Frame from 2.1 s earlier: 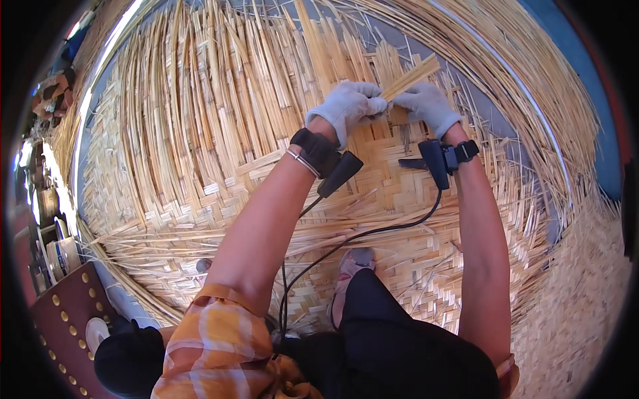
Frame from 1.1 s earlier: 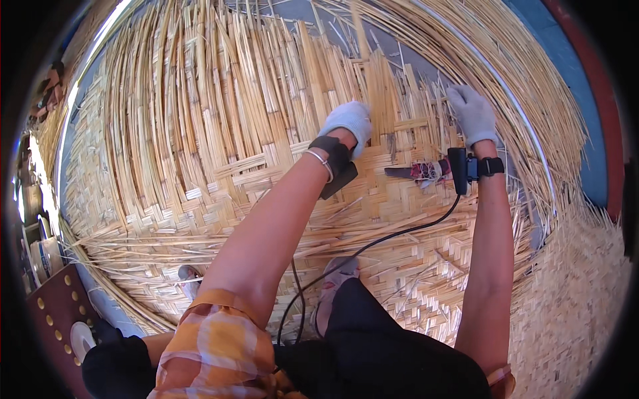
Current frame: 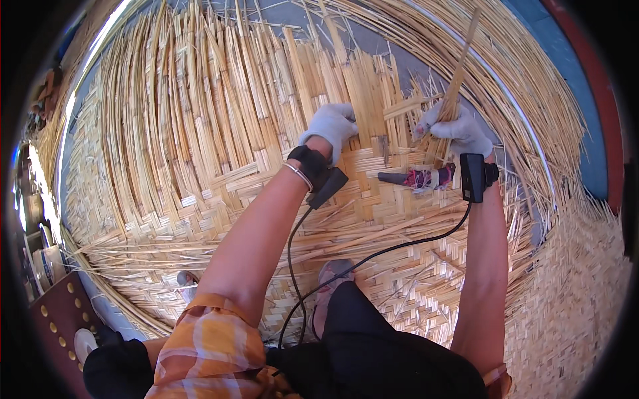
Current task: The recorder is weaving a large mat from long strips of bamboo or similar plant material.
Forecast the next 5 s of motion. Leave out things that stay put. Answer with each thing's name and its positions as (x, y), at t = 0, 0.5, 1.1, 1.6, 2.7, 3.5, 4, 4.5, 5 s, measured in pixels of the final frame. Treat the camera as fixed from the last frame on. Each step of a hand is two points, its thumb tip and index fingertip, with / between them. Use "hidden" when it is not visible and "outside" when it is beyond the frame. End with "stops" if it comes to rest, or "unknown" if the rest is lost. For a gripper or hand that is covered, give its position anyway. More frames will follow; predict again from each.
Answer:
left hand: (358, 127)/(357, 122) (357, 140)/(354, 130) (272, 174)/(252, 143) (304, 188)/(295, 151) (204, 135)/(195, 136) (186, 146)/(189, 142) (204, 149)/(204, 151) (218, 179)/(207, 155) (251, 183)/(243, 178)
right hand: (434, 125)/(419, 114) (422, 104)/(420, 96) (370, 126)/(387, 122) (358, 140)/(387, 122) (240, 176)/(243, 168) (228, 169)/(244, 167) (238, 172)/(241, 166) (244, 199)/(241, 173) (413, 183)/(408, 168)

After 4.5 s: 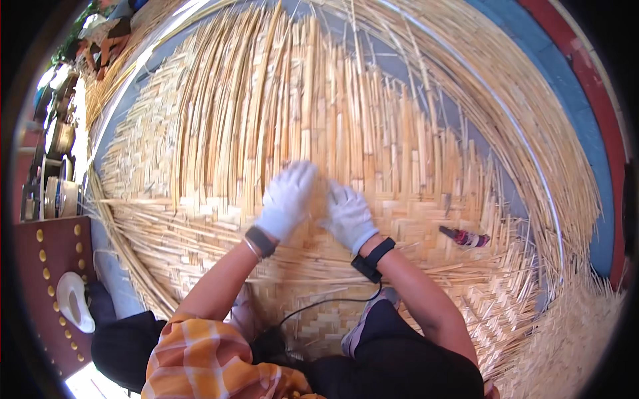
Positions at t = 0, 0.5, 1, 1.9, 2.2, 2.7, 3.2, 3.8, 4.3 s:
knife with red patterned handle: (465, 237) (462, 237) (448, 239) (451, 234) stops
left hand: (310, 191)/(308, 166) (334, 204)/(328, 197) (323, 199)/(319, 187) unknown
right hand: (326, 216)/(333, 192) (460, 238)/(460, 225) (447, 240)/(449, 235) (373, 266)/(376, 261) (373, 286)/(377, 281) (364, 267)/(367, 265) (364, 267)/(369, 261) (380, 269)/(373, 259) (367, 261)/(369, 253)

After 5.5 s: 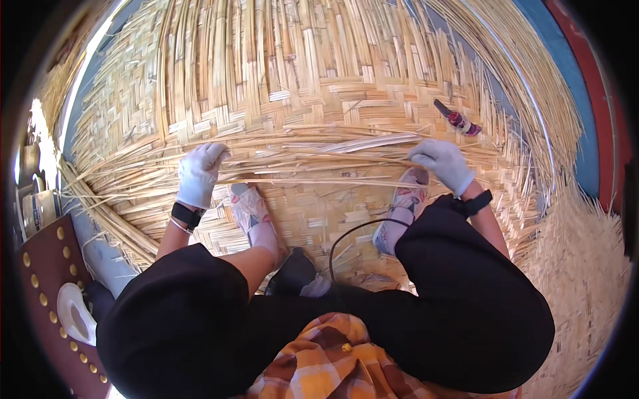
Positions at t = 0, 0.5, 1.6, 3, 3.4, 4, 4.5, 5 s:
long thin bamboo strip: hidden hidden (193, 154) (278, 139) (208, 117) (173, 49) (185, 71) (194, 93)
left hand: (225, 153)/(224, 150) (216, 149)/(215, 144) (149, 152)/(155, 144) (102, 159)/(107, 148) unknown
right hand: (410, 160)/(404, 147) (428, 156)/(427, 146) (436, 149)/(430, 141) (413, 138)/(408, 123) (416, 139)/(411, 128) (367, 57)/(358, 40) (302, 119)/(311, 111) (359, 132)/(365, 122)

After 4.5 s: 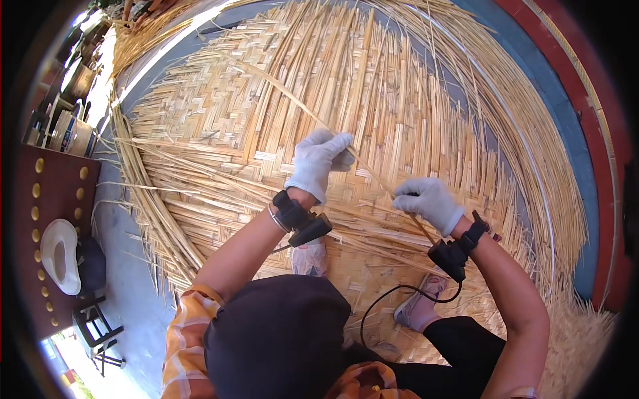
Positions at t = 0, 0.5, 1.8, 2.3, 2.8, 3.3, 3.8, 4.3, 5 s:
long thin bamboo strip: (318, 120) (315, 141) (308, 168) (317, 175) hidden hidden hidden hidden (310, 134)
left hand: (345, 135)/(343, 141) (325, 153)/(329, 148) (350, 196)/(350, 191) (334, 186)/(330, 184) (305, 112)/(301, 124) (330, 120)/(327, 121) (327, 139)/(325, 134) (328, 116)/(331, 121) (319, 145)/(319, 146)
right hand: (395, 205)/(399, 200) (422, 225)/(428, 218) (369, 219)/(376, 217) (378, 188)/(382, 184) (369, 130)/(376, 131) (371, 118)/(373, 129) (359, 127)/(366, 133) (360, 101)/(351, 116) (388, 160)/(387, 148)

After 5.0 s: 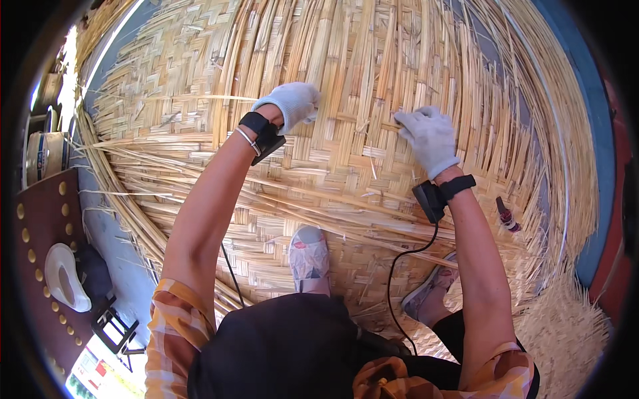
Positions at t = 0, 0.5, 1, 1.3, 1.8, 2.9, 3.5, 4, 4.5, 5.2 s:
long thin bamboo strip: (295, 105) (282, 132) (333, 137) (324, 136) (324, 136) (324, 136) (224, 133) (331, 119) (309, 79) (296, 54)
left hand: (310, 111)/(311, 111) (306, 128)/(302, 125) (408, 160)/(406, 150) (410, 136)/(397, 135) (401, 129)/(394, 127) (366, 176)/(378, 165) (223, 119)/(226, 116) (201, 73)/(197, 59) (230, 100)/(224, 96) (246, 90)/(233, 93)
right hand: (404, 132)/(403, 116) (397, 149)/(404, 147) (427, 137)/(423, 146) (414, 120)/(417, 127) (410, 131)/(414, 135) (423, 167)/(419, 157) (315, 133)/(313, 117) (315, 113)/(311, 116) (306, 110)/(307, 121) (297, 101)/(306, 110)

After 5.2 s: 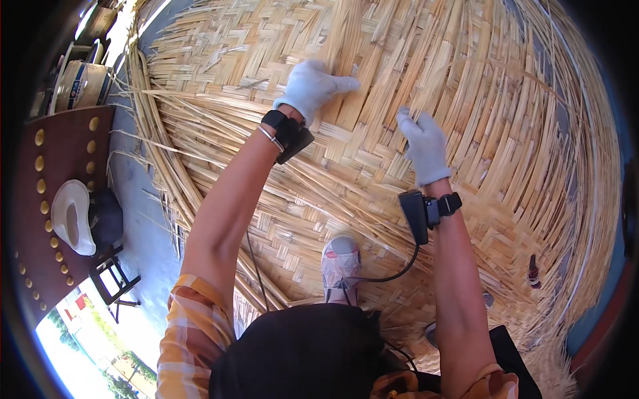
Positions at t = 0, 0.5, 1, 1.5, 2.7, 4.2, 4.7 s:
long thin bamboo strip: (444, 80) (455, 85) (364, 101) (259, 91) (264, 94) hidden hidden
left hand: (355, 83)/(334, 81) (347, 28)/(381, 65) (310, 36)/(330, 42) (295, 91)/(291, 83) (294, 95)/(292, 85) (424, 150)/(406, 150) (404, 172)/(387, 178)
right hand: (406, 115)/(408, 127) (417, 116)/(414, 121) (400, 131)/(399, 126) (398, 128)/(401, 122) (330, 160)/(348, 140) (448, 223)/(461, 208) (446, 237)/(450, 235)

